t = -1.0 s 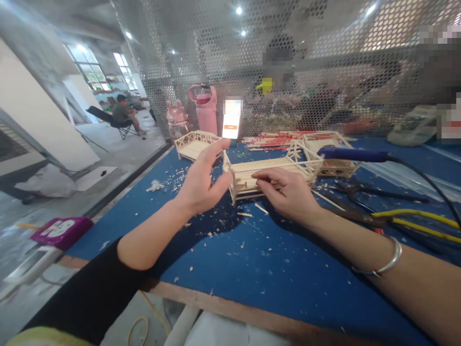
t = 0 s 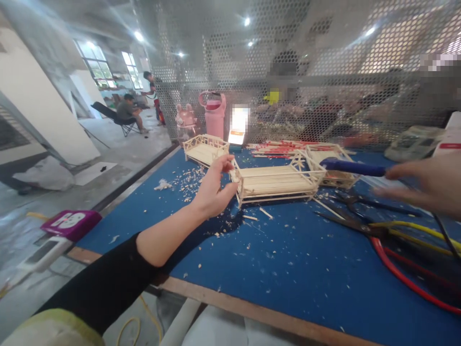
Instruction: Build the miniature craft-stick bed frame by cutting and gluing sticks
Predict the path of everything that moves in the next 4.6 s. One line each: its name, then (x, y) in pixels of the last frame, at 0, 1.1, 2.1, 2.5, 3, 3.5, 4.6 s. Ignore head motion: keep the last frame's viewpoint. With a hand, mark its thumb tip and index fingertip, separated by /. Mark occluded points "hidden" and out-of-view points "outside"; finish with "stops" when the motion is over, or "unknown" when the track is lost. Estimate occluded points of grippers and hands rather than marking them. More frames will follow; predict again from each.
long craft-stick bed frame: (277, 181) (291, 186) (287, 186) stops
left hand: (235, 184)/(236, 158) (249, 197)/(275, 166) (248, 192)/(270, 170) (243, 195)/(271, 170) (238, 198)/(274, 167) (240, 203)/(234, 167) (240, 198)/(232, 166)
right hand: (346, 200)/(346, 205) (259, 201)/(250, 199) (257, 198)/(254, 206) (256, 198)/(252, 206) (256, 198)/(251, 205) (253, 198)/(249, 203) (248, 197)/(246, 199)

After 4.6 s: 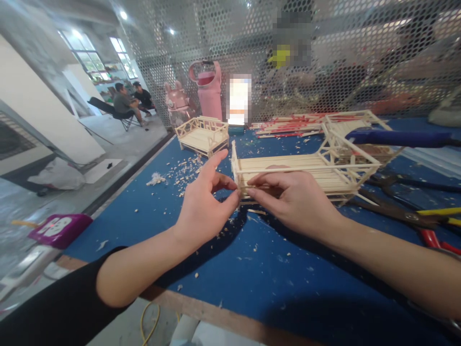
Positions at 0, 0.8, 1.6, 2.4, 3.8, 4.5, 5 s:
left hand: (240, 191)/(227, 152) (239, 193)/(223, 150) (233, 198)/(234, 165) (245, 192)/(241, 193) (240, 190)/(238, 191) (240, 191)/(239, 191) (238, 193)/(242, 179)
right hand: (250, 189)/(248, 191) (255, 189)/(253, 197) (253, 189)/(250, 196) (253, 189)/(248, 196) (253, 194)/(251, 194) (257, 189)/(254, 200) (269, 198)/(259, 192)

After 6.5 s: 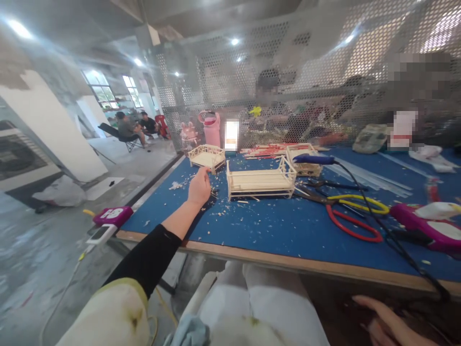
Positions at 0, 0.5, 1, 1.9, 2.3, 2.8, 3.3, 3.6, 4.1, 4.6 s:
long craft-stick bed frame: (261, 181) (261, 181) (261, 181) (261, 181) (261, 181) (261, 181) (261, 181) (262, 178) (266, 163) (266, 167)
left hand: (207, 175)/(213, 172) (216, 177)/(217, 179) (337, 313)/(319, 310) (284, 247)/(288, 273) (285, 259)/(297, 270) (275, 256)/(286, 270) (237, 208)/(229, 223) (233, 200)/(226, 198) (244, 181)/(235, 187) (250, 189)/(243, 197)

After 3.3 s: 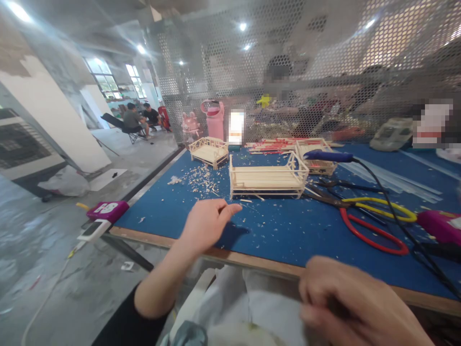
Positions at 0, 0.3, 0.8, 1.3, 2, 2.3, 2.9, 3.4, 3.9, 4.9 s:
long craft-stick bed frame: (268, 179) (267, 176) (272, 159) (272, 163) (272, 164) (270, 160) (293, 145) (285, 151) (276, 151) (276, 152)
left hand: (237, 209)/(228, 224) (233, 198)/(226, 196) (247, 178)/(236, 185) (253, 187)/(245, 196) (251, 188)/(245, 196) (248, 183)/(243, 191) (254, 186)/(243, 201) (270, 171)/(269, 173) (271, 174)/(265, 171) (265, 167)/(265, 168)

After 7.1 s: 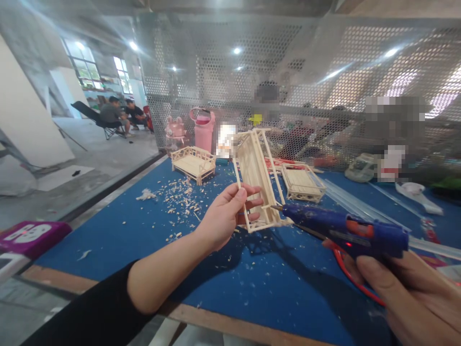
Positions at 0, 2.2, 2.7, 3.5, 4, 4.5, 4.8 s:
long craft-stick bed frame: (258, 180) (254, 202) (253, 210) (254, 206) (290, 238) (295, 247) (297, 250)
blue hot glue gun: (346, 231) hidden hidden (387, 213) (326, 176) (315, 180) (315, 182)
left hand: (251, 187)/(253, 195) (253, 173)/(248, 177) (229, 184)/(236, 180) (231, 203)/(236, 204) (259, 207)/(266, 214) (265, 215)/(272, 219) (266, 216)/(274, 218)

